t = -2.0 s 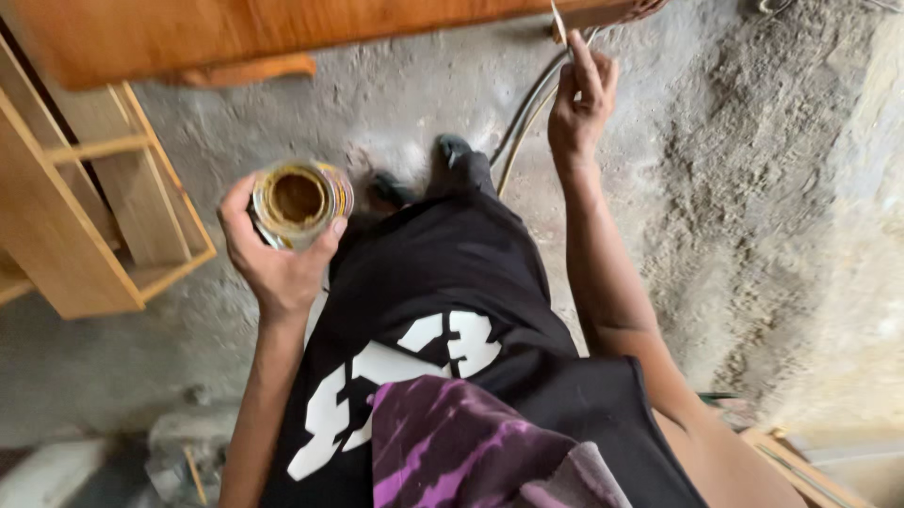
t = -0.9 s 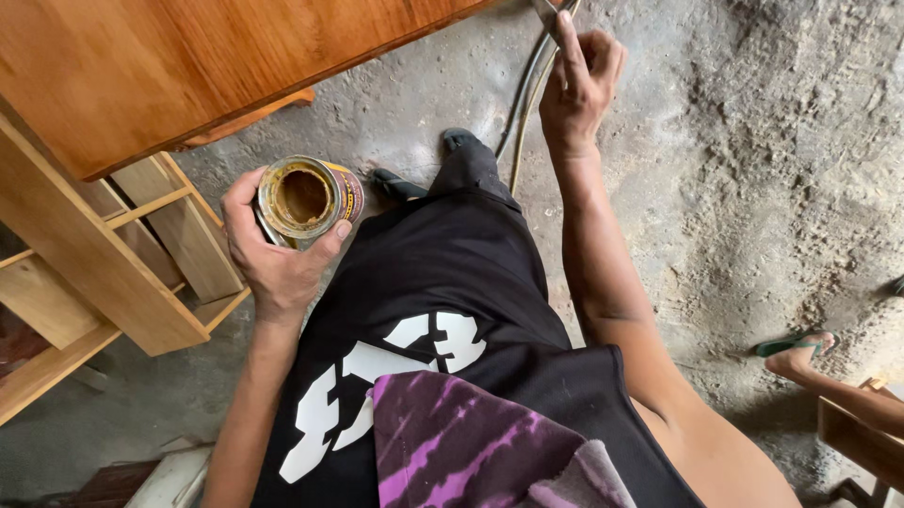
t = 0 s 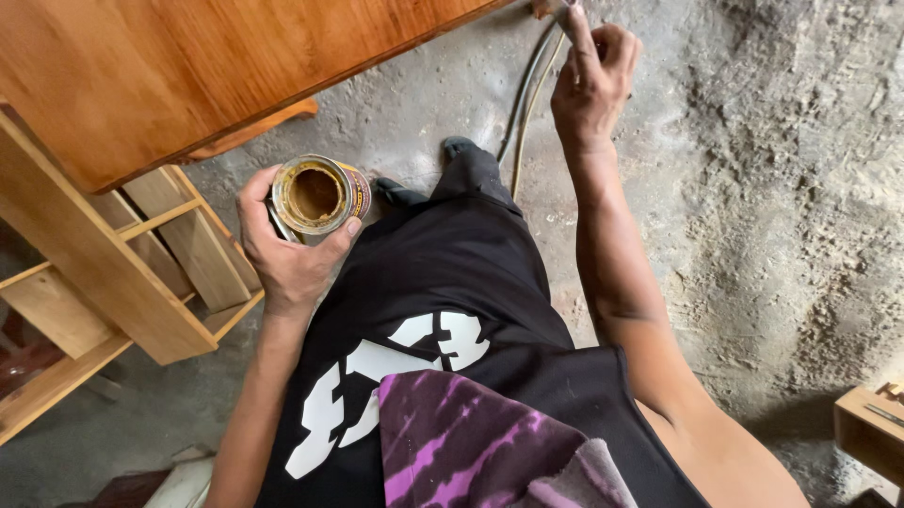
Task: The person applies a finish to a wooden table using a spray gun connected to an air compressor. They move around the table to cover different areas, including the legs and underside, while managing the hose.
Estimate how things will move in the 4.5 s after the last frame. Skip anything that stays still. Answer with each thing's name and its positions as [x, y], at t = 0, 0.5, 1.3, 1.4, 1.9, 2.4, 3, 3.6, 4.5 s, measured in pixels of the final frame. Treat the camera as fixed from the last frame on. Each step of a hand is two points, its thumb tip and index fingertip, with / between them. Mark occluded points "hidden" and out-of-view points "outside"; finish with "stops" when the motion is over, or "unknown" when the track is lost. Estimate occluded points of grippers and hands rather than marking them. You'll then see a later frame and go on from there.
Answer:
small tin of wood filler: [318, 196] [399, 153] [402, 141] [388, 146] [237, 240] [189, 295] [192, 297] [201, 289] [201, 280]
narrow putty knife: [566, 17] [449, 152] [471, 165] [465, 163] [373, 145] [320, 124] [340, 110] [343, 106] [348, 99]
round metal tin lid: [280, 226] [371, 182] [287, 235] [274, 244] [224, 275] [179, 324] [182, 323] [190, 316] [189, 307]
left hand: [357, 218]/[284, 173] [422, 178]/[374, 123] [426, 169]/[370, 112] [417, 170]/[356, 118] [281, 244]/[195, 233] [228, 292]/[153, 293] [229, 297]/[159, 296] [237, 290]/[169, 290] [237, 282]/[171, 281]
right hand: [584, 41]/[577, 9] [495, 177]/[469, 137] [517, 178]/[477, 159] [507, 177]/[470, 161] [409, 149]/[377, 142] [354, 129]/[318, 125] [374, 116]/[338, 111] [387, 94]/[344, 96] [382, 105]/[342, 103]

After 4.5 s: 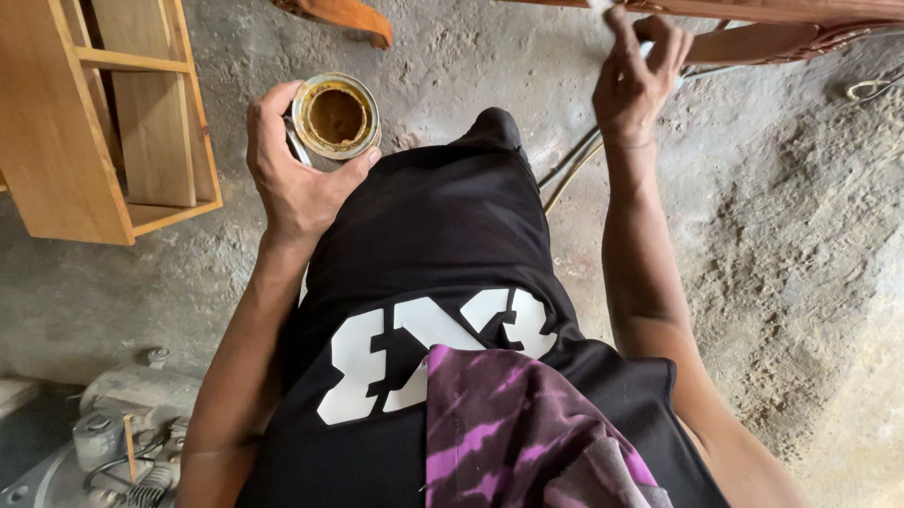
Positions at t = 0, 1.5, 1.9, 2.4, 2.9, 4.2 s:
small tin of wood filler: [336, 117] [228, 153] [222, 145] [208, 138] [207, 138] [199, 152]
narrow putty knife: [606, 8] outside outside outside outside outside
round metal tin lid: [298, 147] [202, 185] [196, 177] [180, 168] [181, 169] [176, 185]
left hand: [372, 147]/[303, 94] [268, 169]/[186, 133] [263, 163]/[184, 123] [252, 156]/[169, 115] [250, 158]/[164, 117] [240, 169]/[159, 132]
right hand: [628, 39]/[610, 7] [463, 11]/outside [471, 17]/outside [466, 17]/outside [456, 22]/outside [431, 18]/outside

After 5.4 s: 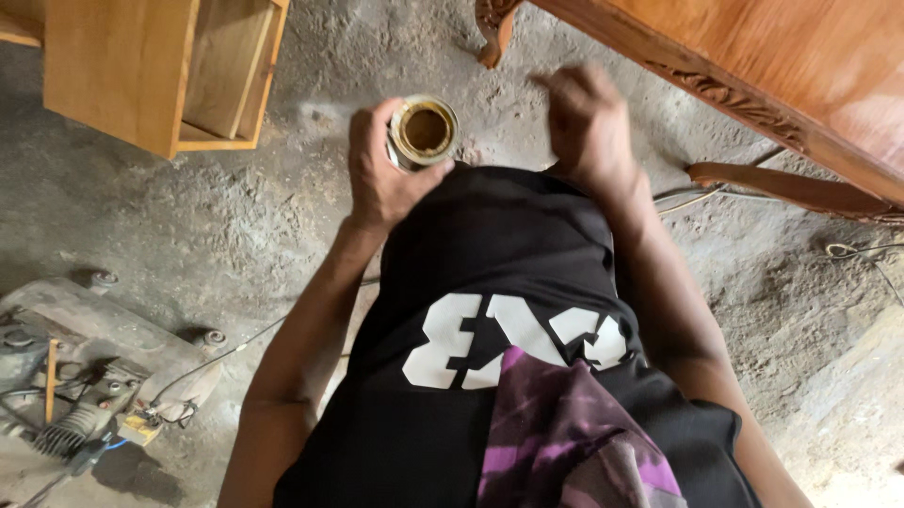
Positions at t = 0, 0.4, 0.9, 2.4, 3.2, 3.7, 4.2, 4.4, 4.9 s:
small tin of wood filler: [424, 133] [437, 119] [475, 15] [613, 122] [543, 470] outside outside outside outside
narrow putty knife: [537, 79] [500, 93] [502, 11] [639, 141] [566, 458] outside outside outside outside
round metal tin lid: [394, 155] [406, 141] [436, 38] hidden [549, 489] outside outside outside outside
left hand: [448, 160]/[398, 103] [455, 152]/[412, 84] [490, 57]/outside [575, 142]/[735, 52] [510, 464]/outside outside outside outside outside
right hand: [559, 97]/[534, 77] [524, 119]/[501, 89] [546, 43]/outside [565, 113]/[598, 117] [554, 456]/[560, 454] outside outside outside outside

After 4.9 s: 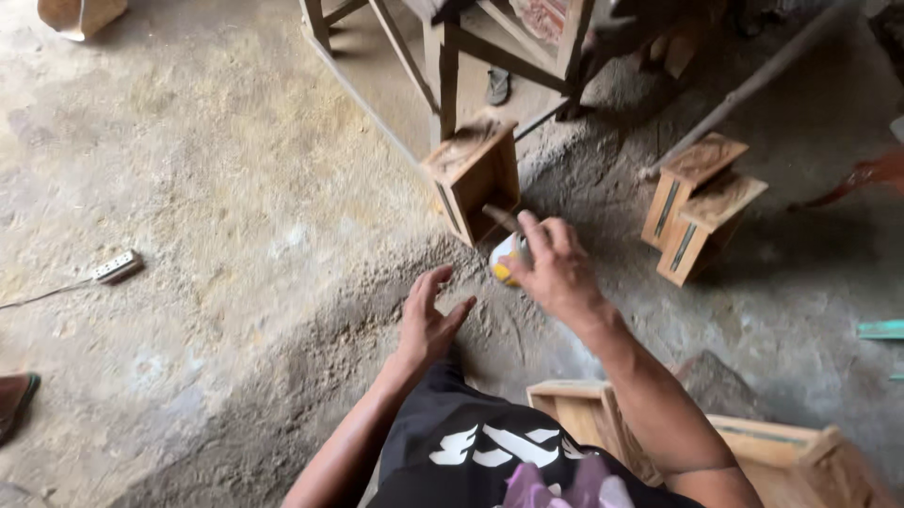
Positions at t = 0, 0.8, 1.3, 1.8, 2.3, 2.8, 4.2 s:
small tin of wood filler: [510, 260] outside outside hidden hidden hidden hidden
narrow putty knife: [508, 222] outside outside hidden hidden hidden hidden
round metal tin lid: [475, 319] outside outside hidden hidden hidden hidden
left hand: [472, 301]/[451, 264] [478, 60]/[458, 34] [462, 80]/[437, 63] [345, 211]/[355, 163] outside outside outside
right hand: [501, 266]/[526, 215] outside outside [432, 227]/[366, 215] outside outside outside

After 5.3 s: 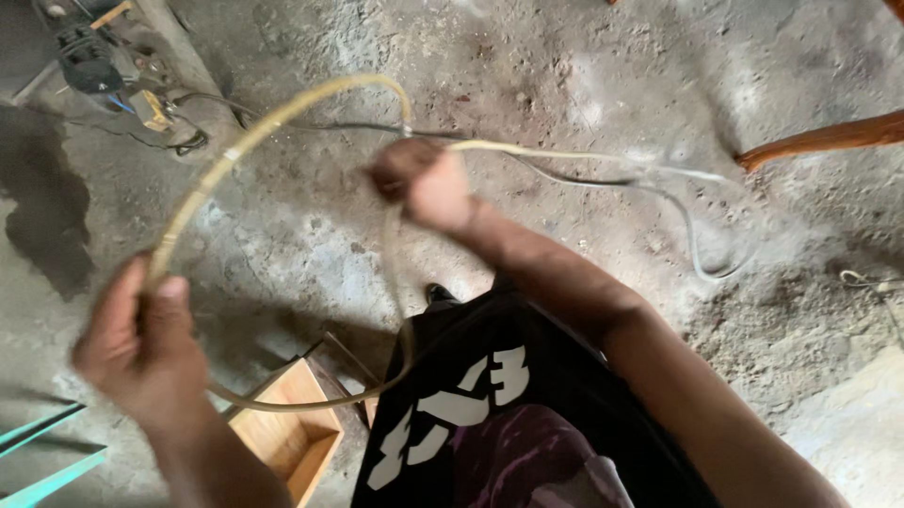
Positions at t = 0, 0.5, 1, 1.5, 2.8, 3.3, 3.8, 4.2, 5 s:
yellowish air hose: [297, 106] [293, 163] [270, 78] [47, 184] outside outside outside outside outside
left hand: [174, 267]/[157, 247] [284, 228]/[266, 195] [117, 219]/[106, 229] outside outside unknown
right hand: [372, 172]/[381, 181] outside/[325, 17] outside [60, 124]/[36, 114] outside outside outside outside outside

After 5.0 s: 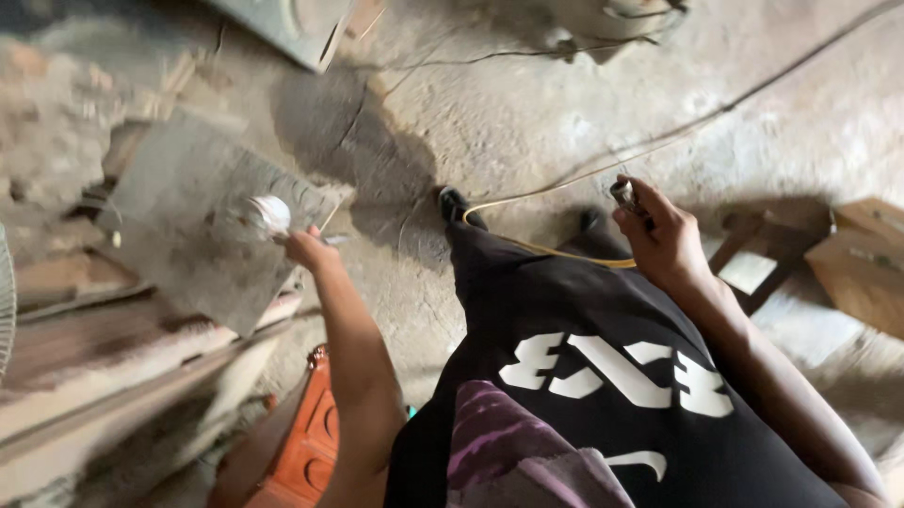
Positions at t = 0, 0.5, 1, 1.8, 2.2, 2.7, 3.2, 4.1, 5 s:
yellowish air hose: [544, 251] [771, 360] [822, 340] [610, 151] [609, 114] [630, 88] [578, 69] [744, 41] outside
spray gun with metal cup: [273, 222] [546, 214] [740, 243] [631, 11] outside [604, 0] [607, 43] [668, 1] outside
grey air compressor: [614, 21] [614, 21] [614, 21] [614, 21] [614, 21] outside outside outside hidden
left hand: [282, 225]/[281, 223] [539, 239]/[525, 230] [711, 265]/[691, 262] [632, 45]/[623, 37] [589, 22]/[582, 23] [617, 17]/[601, 16] [625, 49]/[610, 52] [681, 36]/[678, 9] outside
right hand: [622, 215]/[627, 178] [862, 327]/[885, 308] outside [699, 54]/[706, 59] [666, 15]/[663, 20] outside outside outside outside

